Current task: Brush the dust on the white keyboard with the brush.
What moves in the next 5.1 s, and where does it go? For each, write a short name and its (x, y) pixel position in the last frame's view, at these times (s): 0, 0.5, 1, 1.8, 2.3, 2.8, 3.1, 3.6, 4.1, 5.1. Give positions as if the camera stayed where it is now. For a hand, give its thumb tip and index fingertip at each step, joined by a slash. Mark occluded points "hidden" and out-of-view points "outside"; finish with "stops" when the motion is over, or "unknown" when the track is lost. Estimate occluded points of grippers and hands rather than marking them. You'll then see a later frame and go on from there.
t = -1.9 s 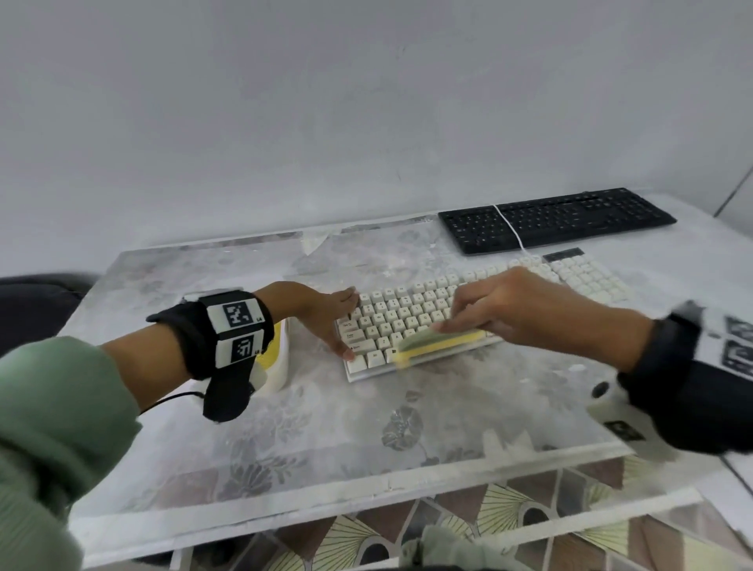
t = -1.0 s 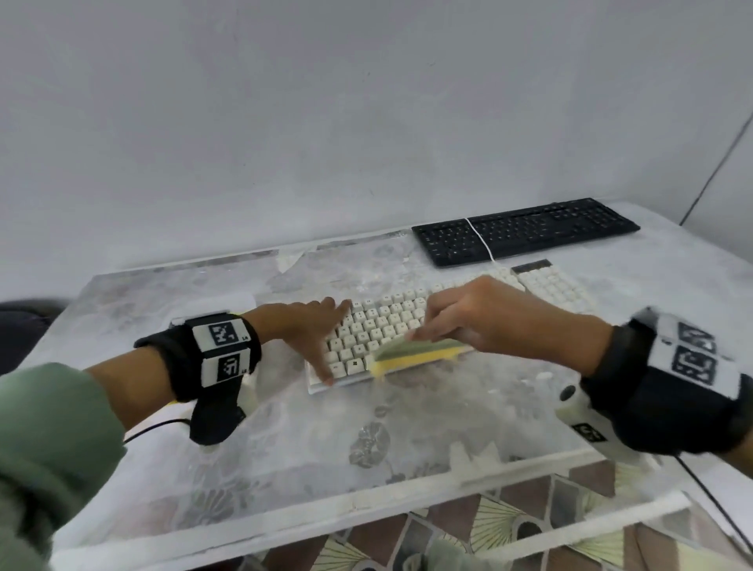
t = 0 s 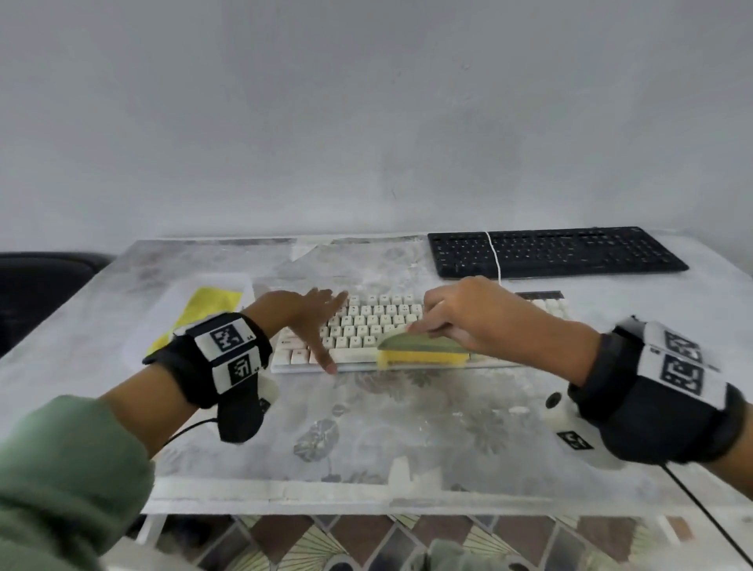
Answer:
green hand brush with yellow bristles: (422, 348) (431, 352) (492, 346) (545, 350) (577, 352) (609, 349) (566, 362) (576, 350) (565, 350) (619, 353)
left hand: (332, 369)/(346, 287) (353, 368)/(358, 288) (351, 371)/(358, 289) (420, 372)/(401, 292) (424, 367)/(412, 287) (423, 369)/(417, 292) (424, 371)/(416, 294) (427, 373)/(418, 294) (439, 374)/(416, 295) (436, 374)/(417, 293)
right hand: (420, 336)/(403, 336) (424, 333)/(401, 332) (477, 326)/(453, 318) (529, 326)/(506, 330) (566, 323)/(542, 332) (581, 318)/(558, 318) (550, 330)/(530, 334) (553, 313)/(534, 312) (554, 325)/(533, 326) (629, 326)/(608, 332)

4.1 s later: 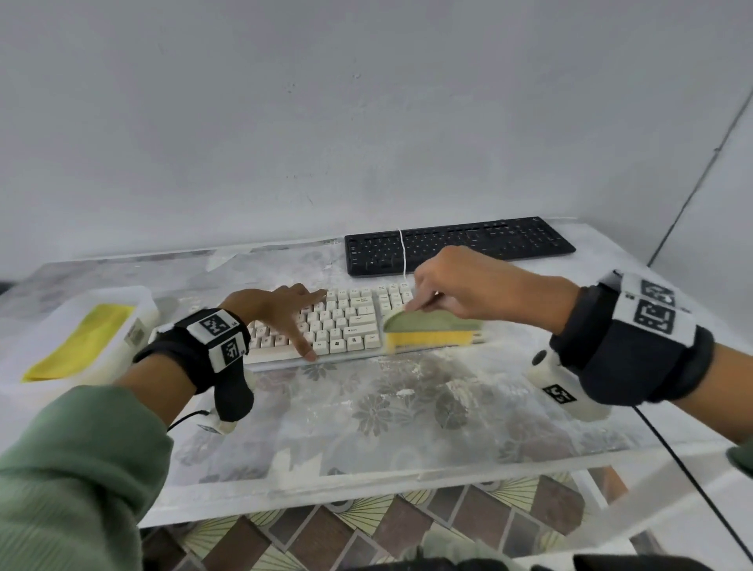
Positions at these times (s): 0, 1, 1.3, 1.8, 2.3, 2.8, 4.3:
green hand brush with yellow bristles: (431, 328) (486, 328) (453, 332) (464, 297) (451, 340) (437, 335) (438, 327)
white keyboard: (342, 323) (342, 323) (342, 323) (342, 323) (321, 314) stops
left hand: (323, 365)/(322, 293) (323, 366)/(323, 292) (314, 362)/(322, 290) (317, 368)/(325, 283) (317, 370)/(315, 274) (321, 368)/(314, 270) (320, 372)/(320, 268)
right hand: (419, 307)/(404, 309) (492, 302)/(477, 310) (448, 317)/(435, 316) (466, 267)/(453, 238) (465, 330)/(460, 302) (437, 308)/(433, 317) (434, 296)/(426, 305)

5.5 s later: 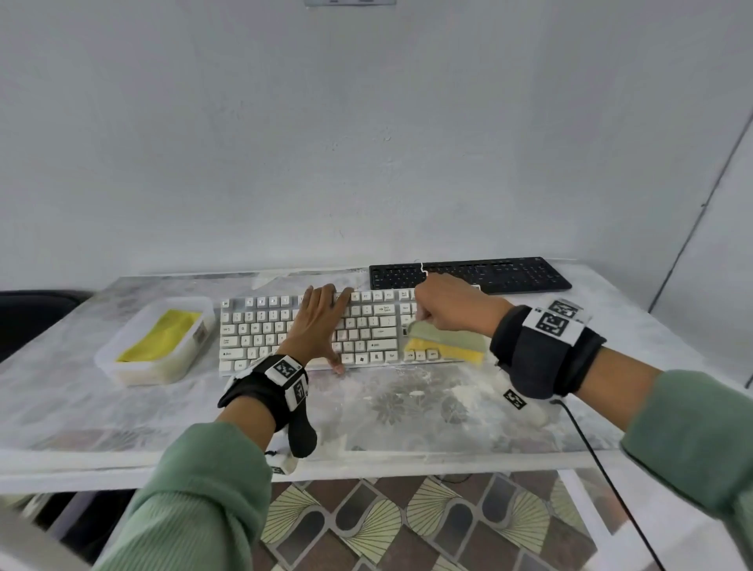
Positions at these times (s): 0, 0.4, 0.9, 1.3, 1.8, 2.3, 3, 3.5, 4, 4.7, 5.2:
green hand brush with yellow bristles: (445, 341) (443, 340) (443, 334) (440, 332) (452, 326) (421, 320) (435, 316) (440, 323) (450, 325) (447, 341) (468, 336)
right hand: (429, 310)/(427, 319) (431, 309)/(434, 321) (430, 308)/(421, 311) (431, 306)/(420, 308) (434, 298)/(426, 301) (411, 307)/(425, 314) (427, 293)/(428, 299) (443, 301)/(449, 310) (438, 298)/(425, 293) (434, 314)/(422, 309) (446, 308)/(444, 311)

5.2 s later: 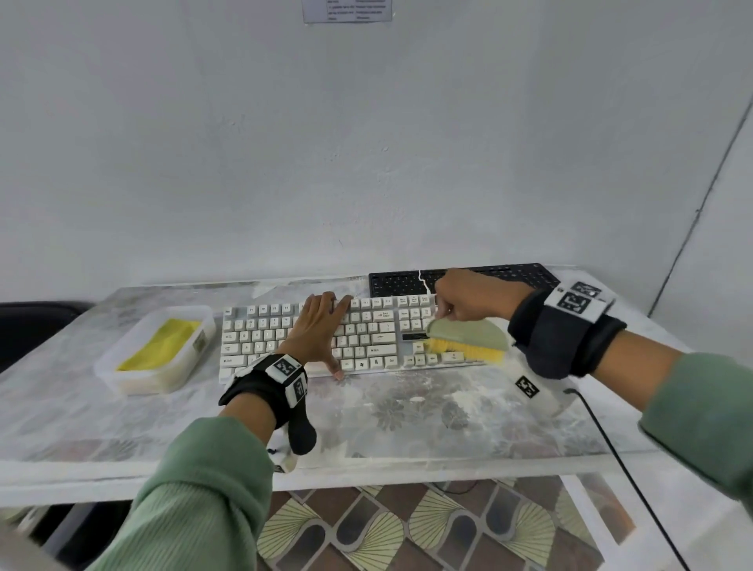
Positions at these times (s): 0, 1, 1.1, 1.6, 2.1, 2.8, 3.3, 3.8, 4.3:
green hand brush with yellow bristles: (467, 340) (447, 331) (455, 340) (458, 334) (444, 338) (425, 335) (466, 330) (475, 293) (492, 302)
right hand: (444, 313)/(442, 316) (441, 305)/(431, 303) (450, 312)/(438, 311) (455, 300)/(448, 297) (434, 307)/(426, 301) (421, 309)/(413, 305) (454, 294)/(445, 289) (486, 266)/(484, 254) (509, 279)/(508, 265)

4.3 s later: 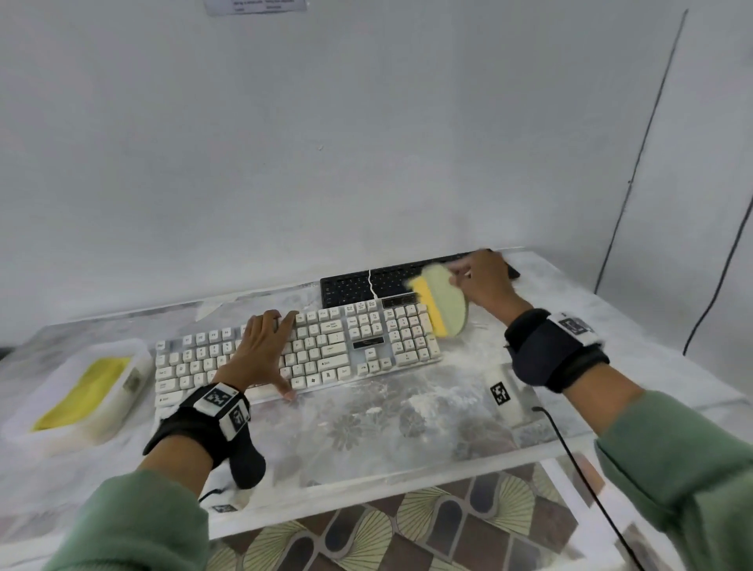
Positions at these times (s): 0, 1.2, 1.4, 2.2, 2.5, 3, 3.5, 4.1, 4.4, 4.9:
green hand brush with yellow bristles: (439, 300) (463, 328) (463, 328) (372, 360) (332, 364) (330, 358) (336, 357) (391, 344) (353, 327) (400, 313)
left hand: (300, 395)/(291, 311) (297, 397)/(290, 316) (298, 396)/(294, 319) (280, 397)/(299, 328) (281, 396)/(300, 327) (283, 397)/(298, 330) (283, 394)/(298, 329) (296, 402)/(300, 326) (303, 393)/(301, 324) (301, 374)/(301, 319)
right hand: (452, 275)/(451, 260) (471, 309)/(465, 292) (465, 310)/(454, 289) (358, 339)/(368, 347) (318, 347)/(333, 352) (317, 343)/(301, 340) (322, 341)/(306, 341) (381, 324)/(362, 326) (350, 309)/(326, 303) (384, 295)/(364, 298)

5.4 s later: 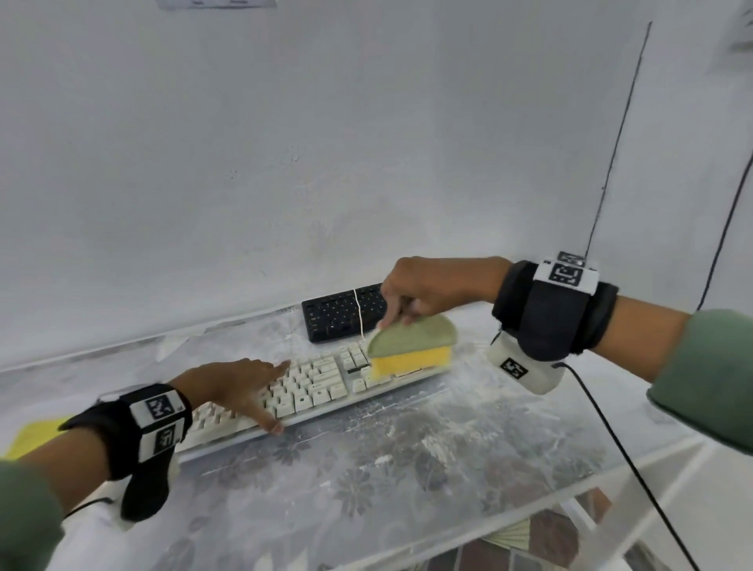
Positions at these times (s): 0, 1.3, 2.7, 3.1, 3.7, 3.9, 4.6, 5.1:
green hand brush with yellow bristles: (412, 346) (421, 359) (398, 368) (405, 365) (417, 366) (433, 371) (459, 371) (470, 380)
left hand: (294, 430)/(290, 357) (293, 430)/(287, 357) (291, 443)/(289, 357) (291, 442)/(285, 353) (290, 447)/(288, 355) (288, 447)/(288, 356) (291, 453)/(289, 357) (294, 452)/(289, 358)
right hand: (401, 320)/(380, 327) (413, 334)/(415, 341) (397, 327)/(389, 328) (403, 330)/(389, 328) (404, 341)/(388, 344) (407, 351)/(398, 357) (427, 356)/(438, 357) (442, 347)/(425, 357)

